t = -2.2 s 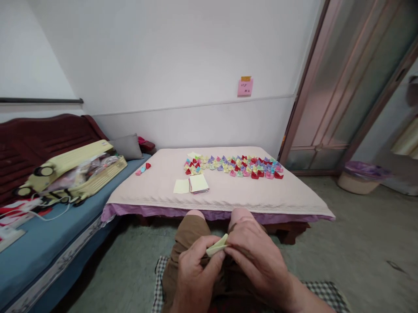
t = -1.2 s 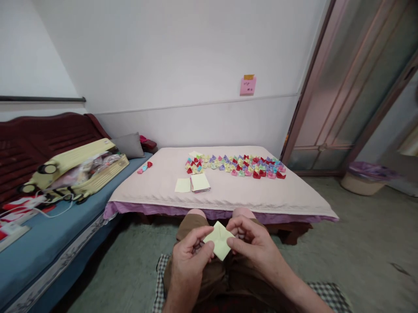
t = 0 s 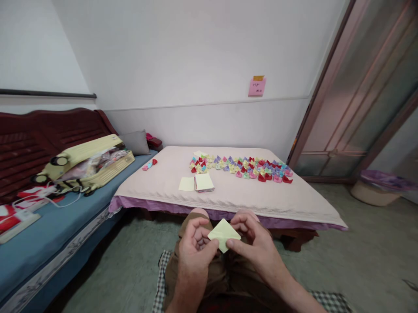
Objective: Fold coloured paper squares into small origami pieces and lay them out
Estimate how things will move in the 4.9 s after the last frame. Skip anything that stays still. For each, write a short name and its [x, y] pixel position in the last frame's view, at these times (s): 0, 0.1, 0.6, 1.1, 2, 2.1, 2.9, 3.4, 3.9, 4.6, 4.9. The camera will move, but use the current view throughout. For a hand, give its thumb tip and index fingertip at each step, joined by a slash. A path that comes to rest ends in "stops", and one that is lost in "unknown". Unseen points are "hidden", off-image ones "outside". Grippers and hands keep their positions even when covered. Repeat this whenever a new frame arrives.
pale yellow folded origami piece: [224, 235] [225, 236] [222, 237] [225, 226] [220, 227] [220, 232] [221, 239] [219, 237] [220, 233] [219, 249] [221, 236]
left hand: [220, 239]/[208, 224] [223, 240]/[211, 225] [216, 229]/[214, 245] [222, 244]/[222, 235] [217, 230]/[218, 230] [212, 225]/[215, 229] [215, 240]/[216, 238] [215, 239]/[211, 233] [220, 237]/[223, 244] [213, 235]/[214, 248] [225, 241]/[223, 246]
right hand: [227, 240]/[232, 229] [225, 239]/[230, 230] [228, 238]/[233, 230] [233, 230]/[241, 225] [223, 231]/[224, 225] [223, 234]/[223, 228] [231, 235]/[226, 243] [229, 238]/[225, 238] [227, 237]/[223, 236] [222, 243]/[225, 257] [227, 235]/[228, 247]

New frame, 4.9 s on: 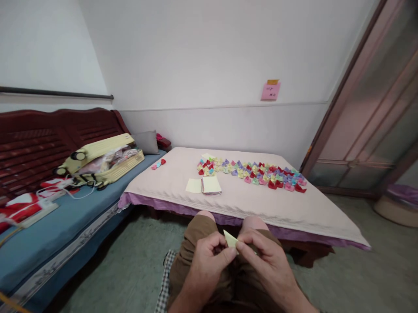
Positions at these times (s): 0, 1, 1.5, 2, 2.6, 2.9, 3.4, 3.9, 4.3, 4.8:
pale yellow folded origami piece: [231, 241] [240, 253] [240, 248] [239, 248] [238, 242] [234, 237] [230, 237] [223, 234] [228, 234] [229, 243]
left hand: [235, 247]/[232, 252] [233, 247]/[230, 259] [227, 238]/[229, 251] [228, 241]/[231, 248] [232, 248]/[235, 253] [226, 244]/[232, 249] [230, 246]/[235, 247] [225, 236]/[230, 243] [228, 238]/[233, 242] [226, 236]/[227, 243]
right hand: [237, 241]/[238, 253] [242, 251]/[251, 262] [243, 247]/[251, 258] [242, 248]/[245, 258] [238, 244]/[237, 247] [233, 244]/[235, 245] [232, 241]/[235, 241] [231, 243]/[231, 250] [231, 239]/[230, 242] [232, 238]/[232, 245]

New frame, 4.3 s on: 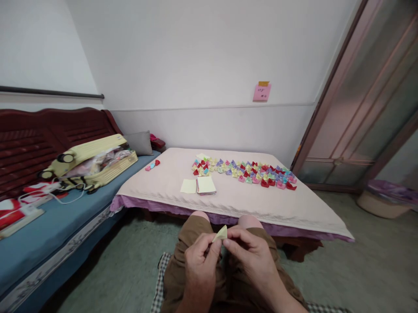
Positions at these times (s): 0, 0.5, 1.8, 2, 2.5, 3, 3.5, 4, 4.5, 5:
pale yellow folded origami piece: [221, 234] [222, 242] [221, 239] [221, 238] [216, 233] stops
left hand: [221, 238]/[226, 241] [219, 236]/[221, 243] [215, 237]/[221, 235] [214, 237]/[219, 236] [212, 240]/[221, 236] [212, 239]/[219, 233] [215, 244]/[220, 232] [212, 241]/[214, 226] stops
right hand: [225, 238]/[224, 241] [225, 238]/[225, 245] [226, 233]/[228, 230] [225, 233]/[227, 232] [222, 240]/[218, 231] [224, 240]/[216, 233] [227, 238]/[218, 228] [229, 237]/[220, 231] stops

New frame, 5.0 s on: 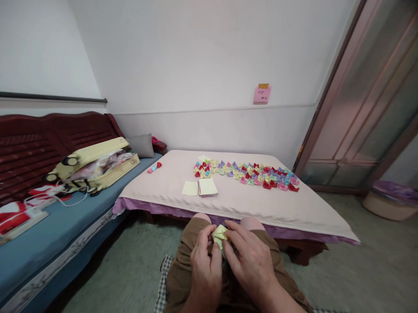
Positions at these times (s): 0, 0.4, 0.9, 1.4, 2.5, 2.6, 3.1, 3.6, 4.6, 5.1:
pale yellow folded origami piece: [219, 235] [221, 231] [219, 231] [218, 234] [223, 239] [223, 238] [217, 239] [219, 237] [221, 223] [236, 197]
left hand: [213, 240]/[215, 228] [217, 241]/[211, 225] [215, 241]/[214, 225] [216, 243]/[222, 231] [218, 241]/[228, 238] [217, 239]/[225, 239] [213, 235]/[218, 239] [215, 238]/[220, 238] [217, 222]/[221, 224] [234, 192]/[234, 200]
right hand: [228, 238]/[223, 234] [229, 236]/[226, 234] [231, 240]/[219, 234] [230, 241]/[218, 233] [227, 243]/[223, 225] [227, 242]/[224, 224] [228, 230]/[214, 230] [230, 226]/[220, 227] [237, 214]/[223, 214] [246, 221]/[241, 217]

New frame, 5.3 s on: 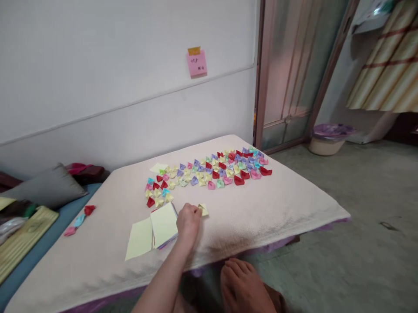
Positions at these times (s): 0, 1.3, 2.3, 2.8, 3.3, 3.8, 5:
pale yellow folded origami piece: [203, 210] [203, 191] stops
pale yellow paper sheet: [164, 224] [164, 224] [165, 221] [161, 223] [160, 224] outside hidden
left hand: [199, 209]/[199, 214] [167, 244]/[170, 234] [166, 236]/[165, 229] [165, 237]/[162, 232] [162, 238]/[161, 238] outside unknown
right hand: [227, 284]/[221, 277] [220, 284]/[213, 280] [220, 281]/[217, 287] [218, 281]/[215, 285] [221, 279]/[216, 282] outside unknown

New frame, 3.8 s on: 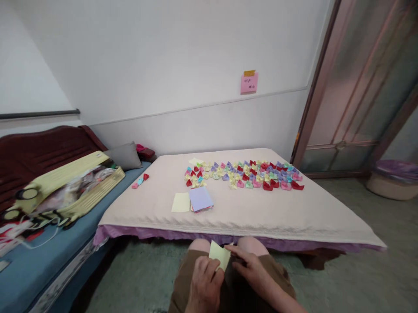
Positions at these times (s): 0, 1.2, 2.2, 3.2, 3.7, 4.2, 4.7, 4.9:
pale yellow paper sheet: [219, 258] outside outside outside outside outside outside outside
left hand: [216, 274]/[227, 276] outside/[178, 306] outside outside outside outside outside outside
right hand: [237, 263]/[225, 249] outside outside outside/[238, 289] outside/[233, 305] outside outside outside

